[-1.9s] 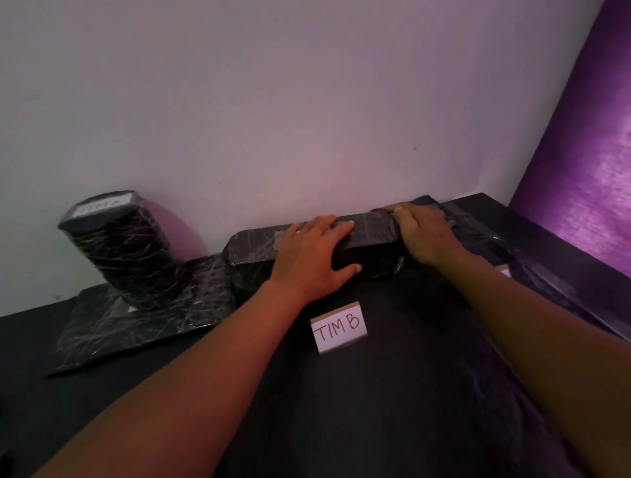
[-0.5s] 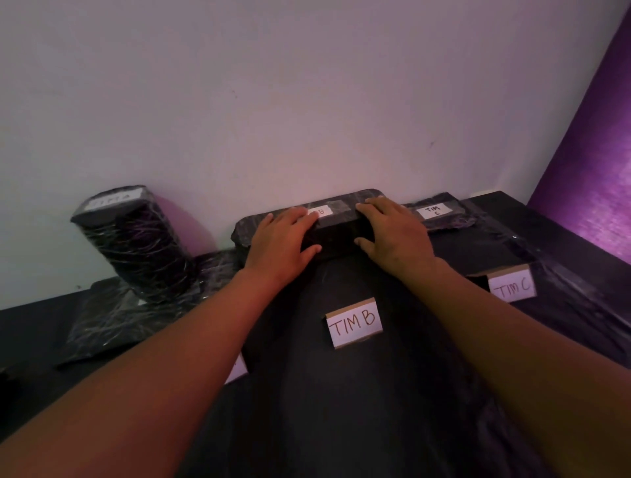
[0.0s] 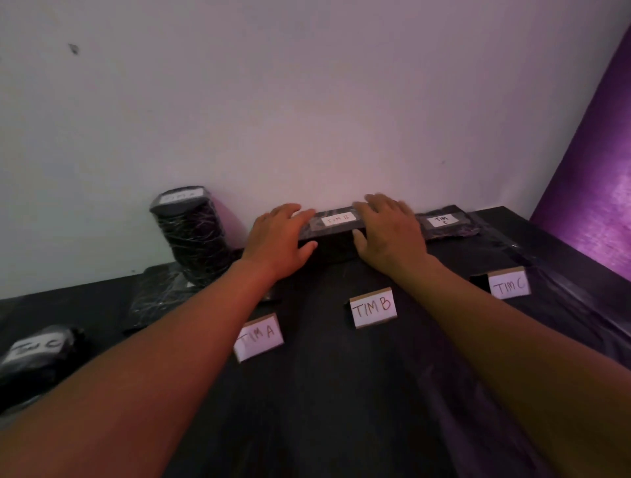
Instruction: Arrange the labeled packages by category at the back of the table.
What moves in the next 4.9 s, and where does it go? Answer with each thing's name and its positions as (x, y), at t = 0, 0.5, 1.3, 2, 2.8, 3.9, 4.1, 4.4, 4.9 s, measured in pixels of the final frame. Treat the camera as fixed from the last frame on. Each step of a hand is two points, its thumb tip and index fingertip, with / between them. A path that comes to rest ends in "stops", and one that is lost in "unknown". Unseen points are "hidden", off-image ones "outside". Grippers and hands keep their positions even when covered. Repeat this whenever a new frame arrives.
small rounded black package labeled TIM C: (41, 359) (41, 359) (41, 359) (40, 347) (164, 282) (505, 233) (491, 225) (462, 215) (432, 217)
left hand: (314, 243)/(312, 205) (154, 248)/(146, 204) outside outside (105, 286)/(117, 292) (476, 252)/(462, 227) (462, 268)/(444, 239) (456, 271)/(440, 247) (448, 266)/(437, 241)
right hand: (356, 233)/(357, 202) (198, 237)/(200, 202) outside (35, 378)/(10, 317) (70, 377)/(114, 265) (502, 256)/(537, 211) (482, 239)/(508, 206) (454, 227)/(477, 204) (428, 225)/(448, 202)

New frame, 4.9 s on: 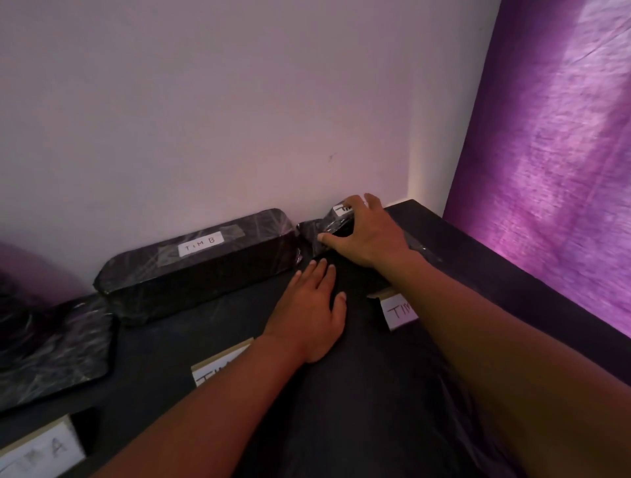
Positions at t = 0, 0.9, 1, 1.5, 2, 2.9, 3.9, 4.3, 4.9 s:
flat rectangular black package labeled TIM C: outside outside outside outside outside outside outside outside (329, 267)
left hand: (342, 288)/(332, 256) (343, 291)/(331, 259) (343, 291)/(332, 259) (181, 253)/(176, 213) outside outside outside outside (271, 286)/(248, 233)
right hand: (319, 238)/(344, 205) (321, 227)/(334, 193) (325, 220)/(335, 186) (226, 221)/(230, 186) outside outside outside outside (314, 337)/(329, 245)

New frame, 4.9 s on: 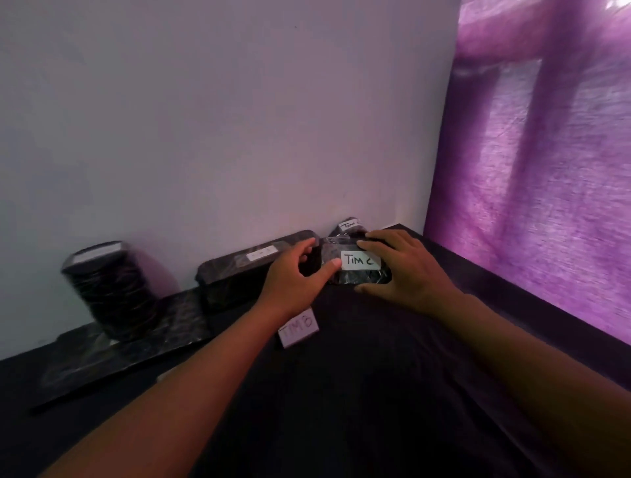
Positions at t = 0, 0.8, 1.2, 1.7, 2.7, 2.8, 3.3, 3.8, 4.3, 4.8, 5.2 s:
flat rectangular black package labeled TIM C: (355, 261) (349, 234) (345, 229) (344, 228) (353, 223) stops
small black package labeled TIM B: outside outside outside outside outside outside outside outside outside outside (172, 358)
left hand: (337, 259)/(315, 236) (329, 240)/(323, 235) (324, 242)/(320, 240) (329, 243)/(322, 233) (72, 274)/(62, 242) (8, 296)/(0, 260) outside outside outside outside (139, 378)/(127, 326)
right hand: (357, 289)/(360, 242) (352, 245)/(350, 223) (351, 234)/(340, 221) (345, 236)/(339, 218) (119, 281)/(122, 238) (61, 300)/(70, 252) outside outside outside outside (181, 397)/(185, 308)

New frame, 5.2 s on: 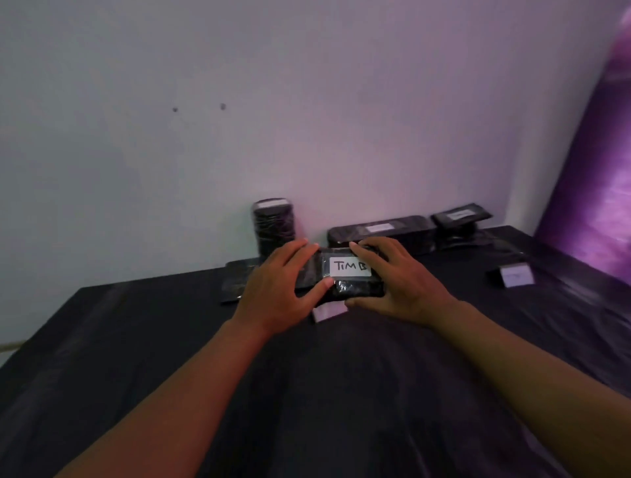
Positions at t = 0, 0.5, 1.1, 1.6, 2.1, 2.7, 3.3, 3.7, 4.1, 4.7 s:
small black package labeled TIM B: (349, 272) (418, 253) (393, 226) (382, 222) stops
TIM A folded sign card: (329, 309) (329, 309) (329, 309) (329, 309) (329, 309) (329, 309) (329, 309) (329, 309) (315, 310) (278, 322)
wide flat black wrapped package: (246, 279) (246, 279) (246, 279) (246, 279) (246, 279) (246, 279) (275, 277) (268, 276) stops
left hand: (329, 279)/(315, 247) (385, 251)/(377, 239) (364, 252)/(353, 234) (358, 249)/(352, 232) (353, 250)/(351, 231) (313, 271)/(304, 264) (264, 296)/(261, 280) (270, 293)/(261, 283) (311, 318)/(305, 296) (260, 329)/(265, 307)
right hand: (349, 301)/(352, 243) (417, 275)/(420, 232) (393, 239)/(390, 218) (385, 230)/(379, 213) (384, 231)/(378, 213) (331, 262)/(331, 253) (310, 284)/(315, 273) (307, 275)/(308, 270) (323, 320)/(313, 296) (282, 328)/(277, 303)

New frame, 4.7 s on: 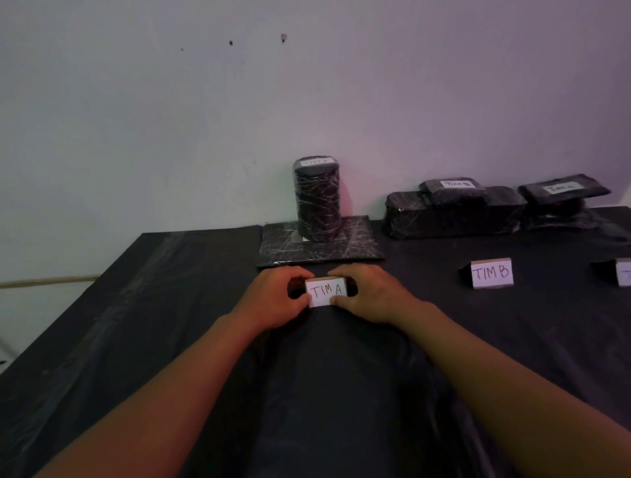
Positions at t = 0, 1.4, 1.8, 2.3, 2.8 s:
TIM A folded sign card: (326, 291) (306, 292) stops
TIM B folded sign card: (491, 273) (485, 273) (480, 272) (471, 273) (471, 273)
TIM C folded sign card: (622, 273) (622, 273) (622, 273) (619, 270) (601, 272)
left hand: (308, 296)/(314, 274) (478, 281)/(474, 257) (485, 281)/(476, 250) (593, 279)/(584, 254) (624, 282)/(604, 249)
right hand: (331, 299)/(326, 271) (499, 286)/(505, 249) (500, 286)/(507, 245) outside outside

